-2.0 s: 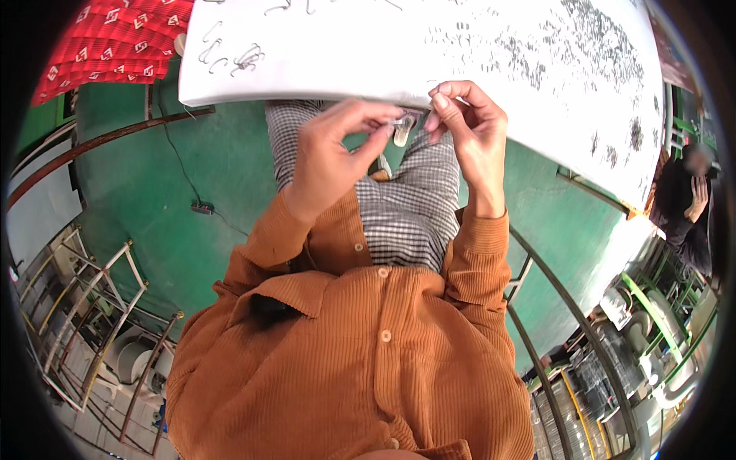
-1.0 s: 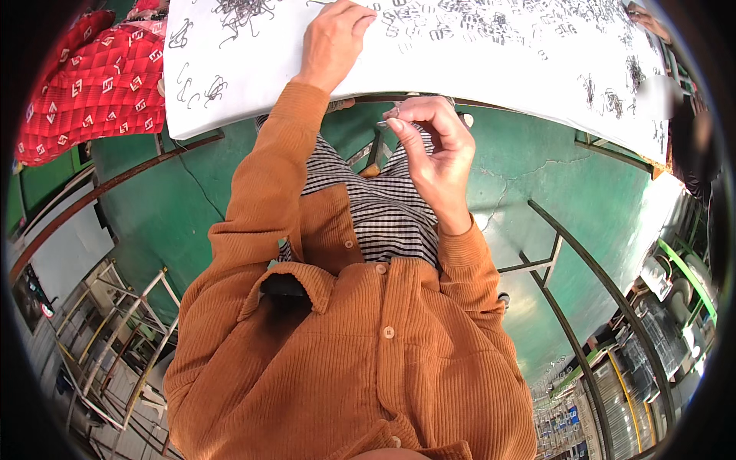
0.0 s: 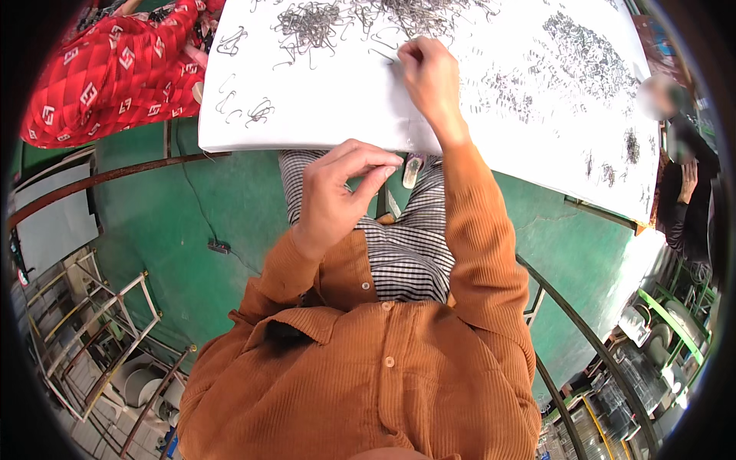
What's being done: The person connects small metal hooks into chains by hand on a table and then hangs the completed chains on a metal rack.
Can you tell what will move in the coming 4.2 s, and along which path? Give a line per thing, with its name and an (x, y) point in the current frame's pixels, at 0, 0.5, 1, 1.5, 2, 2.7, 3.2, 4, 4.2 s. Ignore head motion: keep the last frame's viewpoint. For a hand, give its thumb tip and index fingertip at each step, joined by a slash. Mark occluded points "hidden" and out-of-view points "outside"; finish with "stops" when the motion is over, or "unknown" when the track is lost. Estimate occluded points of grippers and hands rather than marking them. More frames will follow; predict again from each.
chain of small metal clips: (401, 164) (401, 174) (401, 173) (407, 183) (404, 169) (407, 173) (397, 176) (412, 182) (415, 182)
dark wire hook: hidden (414, 96) (415, 162) (418, 174) hidden hidden hidden hidden hidden
small flat metal clip: hidden hidden hidden (426, 73) (408, 139) hidden hidden hidden hidden
left hand: (384, 168)/(392, 161) (387, 181)/(392, 174) (392, 177)/(394, 160) (413, 89)/(425, 82) (395, 139)/(404, 127) (392, 169)/(405, 160) (383, 173)/(396, 165) (385, 184)/(398, 174) (387, 185)/(401, 176)
right hand: (402, 55)/(407, 54) (420, 105)/(417, 101) (408, 174)/(416, 168) (415, 182)/(425, 180) (411, 169)/(420, 167) (476, 45)/(476, 41) (452, 52)/(448, 46) (491, 122)/(487, 117) (492, 133)/(488, 128)

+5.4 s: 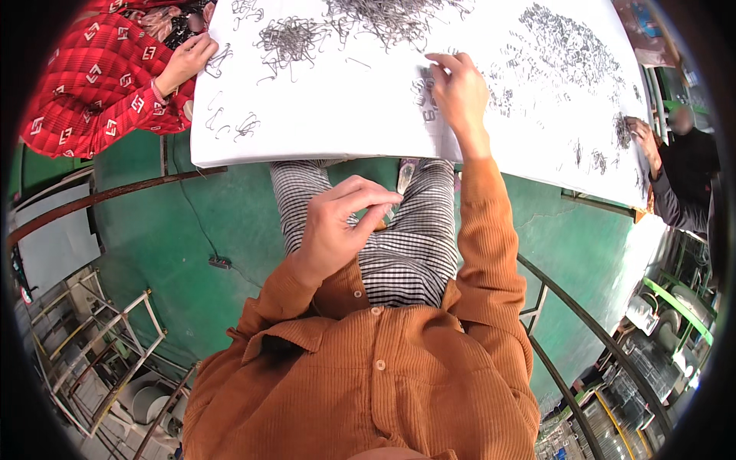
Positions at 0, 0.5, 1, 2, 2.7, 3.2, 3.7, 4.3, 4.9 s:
chain of small metal clips: (397, 207) (395, 200) (399, 193) (402, 192) (404, 204) (415, 203) (411, 205) (410, 197) (424, 201)
left hand: (385, 206)/(397, 198) (389, 208)/(398, 199) (391, 210)/(399, 200) (394, 206)/(404, 198) (380, 208)/(390, 201) (386, 213)/(398, 205) (396, 215)/(407, 209) (391, 204)/(402, 198) (395, 208)/(408, 201)
right hand: (437, 67)/(435, 63) (434, 46)/(447, 49) (438, 52)/(443, 47) (430, 15)/(425, 8) (530, 140)/(530, 142) (607, 168)/(607, 166) (420, 56)/(425, 53) (550, 141)/(551, 135) (601, 172)/(601, 173)

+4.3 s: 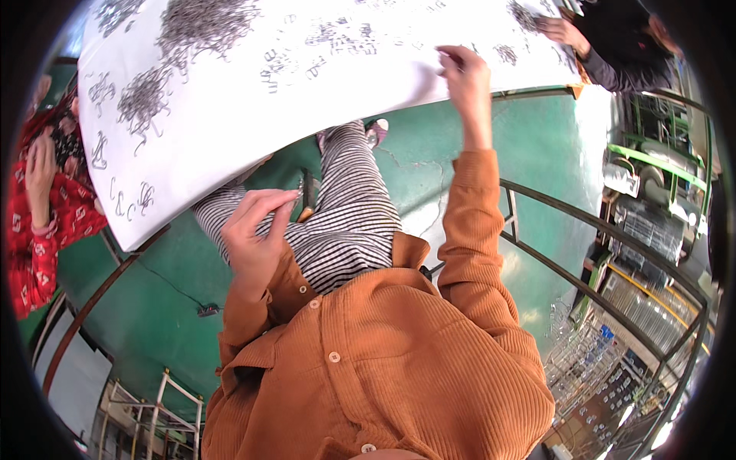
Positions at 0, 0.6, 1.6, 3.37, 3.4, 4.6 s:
chain of small metal clips: (300, 187) (317, 183) (292, 192) (300, 195) (300, 196) (268, 189)
left hand: (287, 203)/(291, 193) (291, 205)/(298, 193) (294, 205)/(295, 197) (292, 208)/(297, 196) (292, 208)/(297, 197) (266, 198)/(251, 174)
right hand: (439, 56)/(438, 50) (515, 65)/(515, 66) (241, 59)/(253, 51) (248, 45)/(243, 43) (243, 50)/(240, 48) (270, 183)/(272, 177)

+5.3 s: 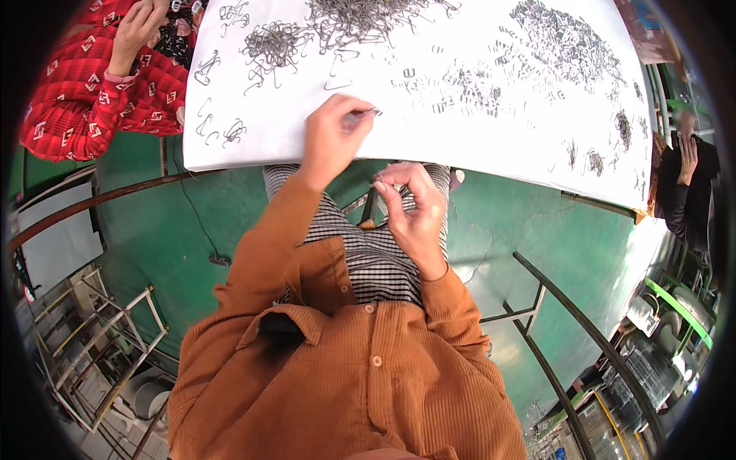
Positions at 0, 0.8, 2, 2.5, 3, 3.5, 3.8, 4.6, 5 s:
chain of small metal clips: (374, 184) (340, 174) (346, 169) (351, 177) (369, 187) (344, 166) (329, 170) (353, 177) (335, 185)
dark wire hook: (337, 86) (337, 86) (350, 159) (354, 163) (375, 173) hidden hidden hidden hidden
left hand: (369, 116)/(371, 109) (332, 178)/(330, 170) (341, 177)/(339, 169) (340, 175)/(340, 166) (392, 85)/(394, 76) (334, 159)/(335, 147) (317, 174)/(317, 161) (302, 185)/(304, 175) (308, 193)/(308, 182)
right hand: (381, 182)/(387, 181) (356, 107)/(355, 102) (358, 165)/(359, 163) (357, 175)/(362, 171) (374, 185)/(380, 180) (353, 165)/(355, 162) (350, 153)/(351, 145) (544, 130)/(545, 119) (533, 94)/(531, 84)

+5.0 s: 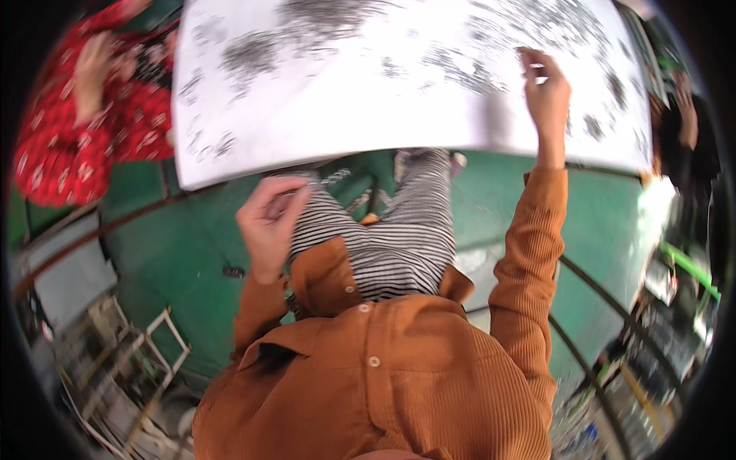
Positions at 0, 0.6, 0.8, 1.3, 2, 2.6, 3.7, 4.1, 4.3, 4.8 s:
chain of small metal clips: (330, 181) (336, 181) (329, 186) (360, 180) (366, 180) (356, 186) (348, 170) (354, 169) (360, 174) (359, 181)
left hand: (304, 193)/(303, 181) (326, 196)/(326, 187) (323, 196)/(323, 189) (317, 192)/(317, 184) (325, 198)/(326, 188) (343, 193)/(345, 185) (338, 177)/(336, 169) (335, 127)/(337, 118) (367, 63)/(368, 53) (366, 62)/(360, 50)
right hand: (517, 64)/(514, 54) (360, 57)/(361, 56) (349, 55)/(346, 54) (321, 81)/(322, 77) (606, 122)/(609, 119) (359, 81)/(358, 80) (351, 163)/(353, 159) (360, 175)/(365, 171) (367, 177)/(371, 175) (363, 180)/(368, 177)

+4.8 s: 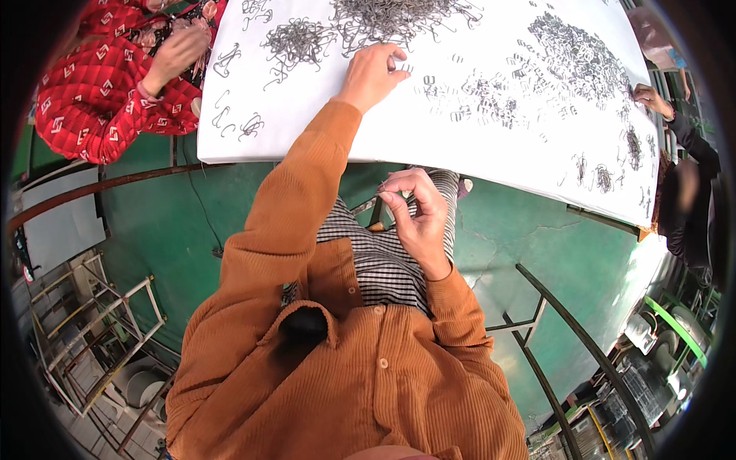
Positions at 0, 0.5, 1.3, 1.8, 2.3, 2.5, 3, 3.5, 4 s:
chain of small metal clips: (379, 192) (374, 191) (344, 181) (367, 193) (387, 186) (387, 185) (392, 191) (390, 204) (363, 179)
dark wire hook: hidden hidden (355, 71) (389, 120) (426, 181) (411, 181) (397, 182) hidden hidden
small flat metal clip: (407, 68) (366, 149) hidden hidden hidden hidden hidden hidden hidden
left hand: (405, 75)/(401, 62) (365, 154)/(365, 146) (335, 187)/(338, 176) (358, 200)/(362, 191) (375, 193)/(380, 180) (378, 191)/(380, 179) (385, 197)/(387, 187) (415, 120)/(424, 111) (354, 175)/(362, 158)
right hand: (384, 193)/(389, 190) (377, 193)/(382, 191) (373, 85)/(365, 81) (408, 121)/(404, 113) (416, 185)/(420, 179) (403, 193)/(412, 186) (395, 192)/(404, 185) (390, 203)/(401, 201) (365, 184)/(374, 181)

